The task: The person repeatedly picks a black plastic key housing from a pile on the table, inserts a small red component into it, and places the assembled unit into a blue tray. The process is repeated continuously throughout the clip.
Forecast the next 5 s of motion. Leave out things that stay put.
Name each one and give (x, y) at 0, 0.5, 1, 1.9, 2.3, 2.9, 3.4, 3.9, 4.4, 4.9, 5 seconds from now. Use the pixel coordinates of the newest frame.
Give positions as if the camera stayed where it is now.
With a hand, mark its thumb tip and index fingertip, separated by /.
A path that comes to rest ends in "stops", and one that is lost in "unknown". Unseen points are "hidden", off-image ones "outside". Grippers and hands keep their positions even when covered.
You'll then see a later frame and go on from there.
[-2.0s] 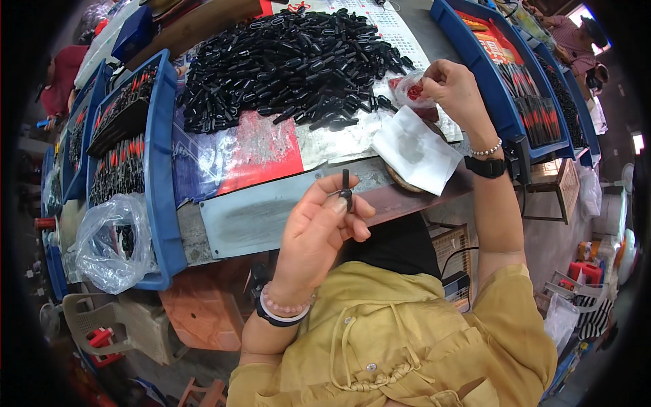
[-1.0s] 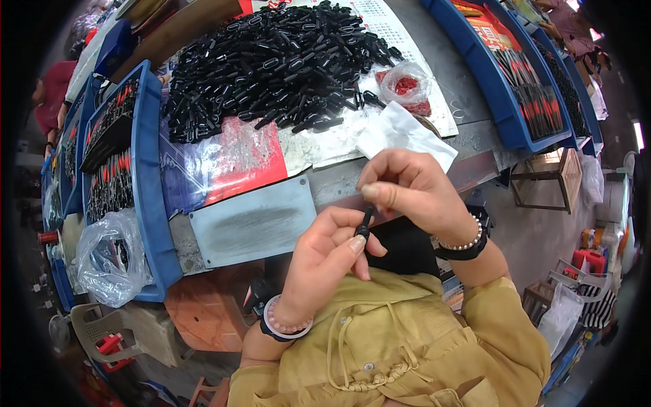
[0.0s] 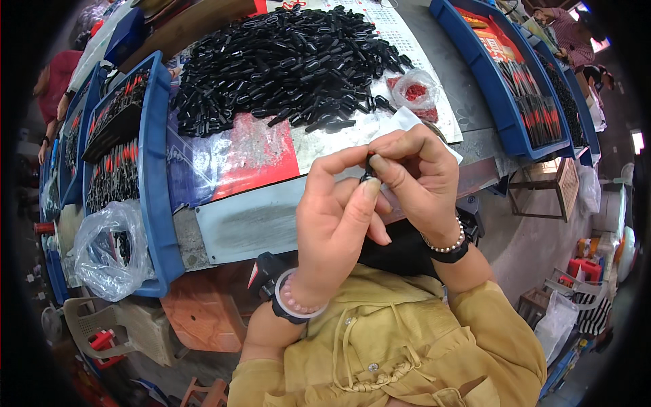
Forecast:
black plastic key housing: (368, 171) (343, 153) (336, 143) (331, 185) (329, 197) (115, 236) hidden hidden hidden hidden hidden
black plastic key housing: hidden hidden hidden hidden hidden hidden hidden (285, 120) (340, 147) (339, 163) (343, 166)
small red ring: (370, 154) (342, 141) (336, 144) (332, 179) (330, 193) hidden hidden hidden hidden hidden hidden
left hand: (369, 187)/(362, 154) (344, 170)/(335, 147) (334, 155)/(324, 140) (322, 199)/(321, 174) (323, 214)/(315, 191) (134, 216)/(119, 204) (278, 117)/(281, 107) (278, 125)/(280, 111) (318, 154)/(334, 133) (321, 170)/(341, 154) (325, 174)/(346, 157)
right hand: (377, 165)/(380, 154) (356, 157)/(356, 145) (349, 153)/(348, 143) (359, 182)/(347, 171) (350, 204)/(344, 189) (370, 203)/(357, 193) (450, 146)/(444, 138) (415, 95)/(409, 95) (417, 98)/(418, 93) (425, 88)/(425, 86) (426, 88)/(424, 85)

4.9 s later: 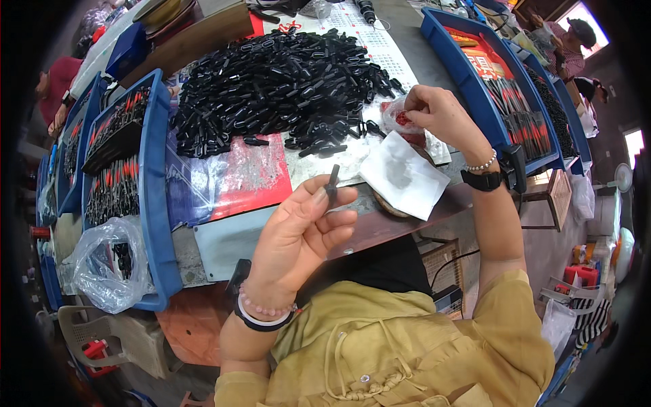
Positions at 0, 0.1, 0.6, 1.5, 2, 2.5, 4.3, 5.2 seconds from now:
black plastic key housing: (331, 188) (335, 191) (346, 197) (366, 235) (354, 233) (356, 237) (328, 171) (331, 179)
small red ring: hidden hidden hidden hidden hidden hidden (322, 153) (331, 177)
left hand: (314, 196)/(332, 179) (317, 199)/(337, 183) (350, 203)/(348, 195) (366, 243)/(365, 227) (355, 243)/(356, 229) (359, 249)/(358, 238) (335, 184)/(318, 155) (327, 194)/(320, 189)
right hand: (414, 112)/(414, 109) (415, 112)/(414, 108) (414, 103)/(415, 101) (416, 142)/(413, 143) (415, 108)/(416, 108) (359, 210)/(355, 211) (335, 162)/(334, 151) (344, 188)/(341, 175)

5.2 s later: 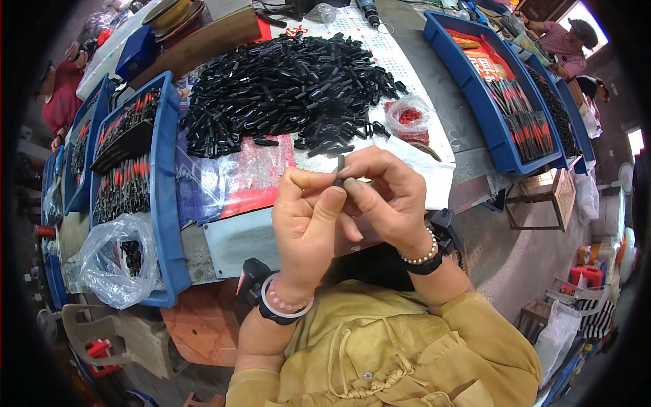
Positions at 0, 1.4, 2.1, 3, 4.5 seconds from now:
black plastic key housing: (340, 176) (305, 235) hidden hidden hidden
black plastic key housing: (265, 142) (265, 142) (265, 142) (280, 132) (351, 198)
small red ring: (340, 174) (306, 229) hidden hidden hidden
left hand: (336, 189)/(329, 186) (297, 247)/(297, 224) (157, 234)/(146, 219) (280, 142)/(277, 126) (348, 208)/(351, 190)
right hand: (352, 185)/(349, 172) (314, 211)/(300, 217) (344, 208)/(333, 210) (408, 119)/(404, 116) (403, 134)/(398, 132)

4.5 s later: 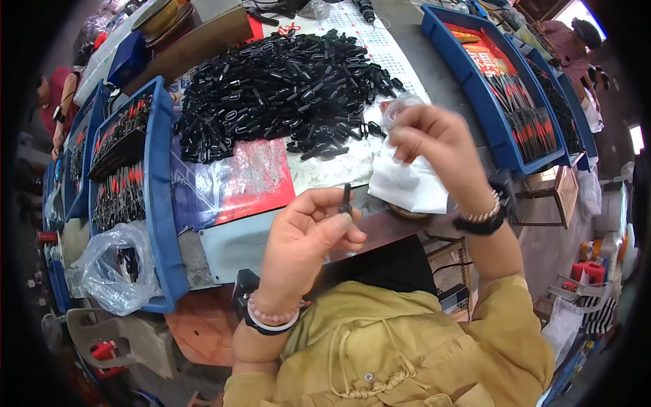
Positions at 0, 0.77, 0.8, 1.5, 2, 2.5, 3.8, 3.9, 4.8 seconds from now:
black plastic key housing: (345, 205) (353, 236) (353, 237) (355, 249) (352, 243) (349, 238) (335, 200) (332, 200) (327, 208)
small red ring: hidden hidden hidden hidden hidden (353, 230) (335, 195) (332, 196) (329, 199)
left hand: (341, 215)/(344, 196) (358, 247)/(350, 211) (360, 249)/(351, 210) (362, 261)/(354, 230) (358, 256)/(347, 224) (351, 257)/(340, 230) (339, 218)/(318, 189) (338, 221)/(315, 192) (305, 211)/(317, 199)
right hand: (398, 136)/(394, 134) (367, 222)/(363, 212) (368, 225)/(363, 214) (366, 241)/(368, 231) (361, 237)/(361, 228) (357, 238)/(362, 223) (348, 210)/(346, 186) (348, 215)/(346, 192) (358, 206)/(347, 187)

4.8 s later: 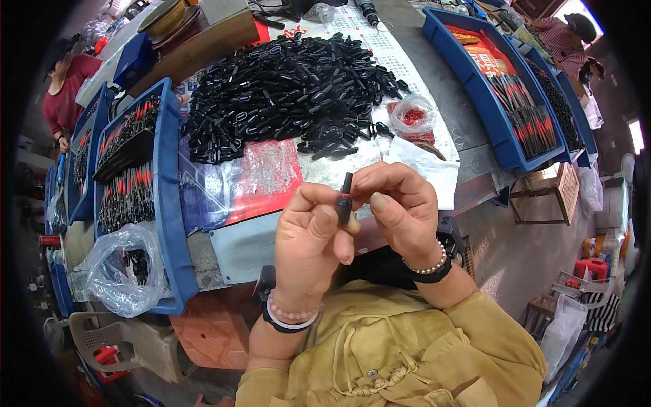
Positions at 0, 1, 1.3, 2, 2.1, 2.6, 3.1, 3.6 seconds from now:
black plastic key housing: hidden hidden hidden (284, 155) (297, 183) (345, 218) (364, 222) (336, 226)
left hand: (322, 207)/(332, 196) (116, 267)/(106, 255) (270, 170)/(269, 154) (290, 157)/(285, 144) (293, 182)/(288, 162) (345, 224)/(332, 207) (357, 233)/(364, 210) (321, 229)/(345, 215)
right hand: (372, 201)/(362, 183) (376, 207)/(364, 198) (384, 221)/(371, 214) (381, 223)/(370, 215) (366, 224)/(356, 212) (374, 219)/(367, 209) (420, 117)/(417, 109) (418, 113)/(421, 111)

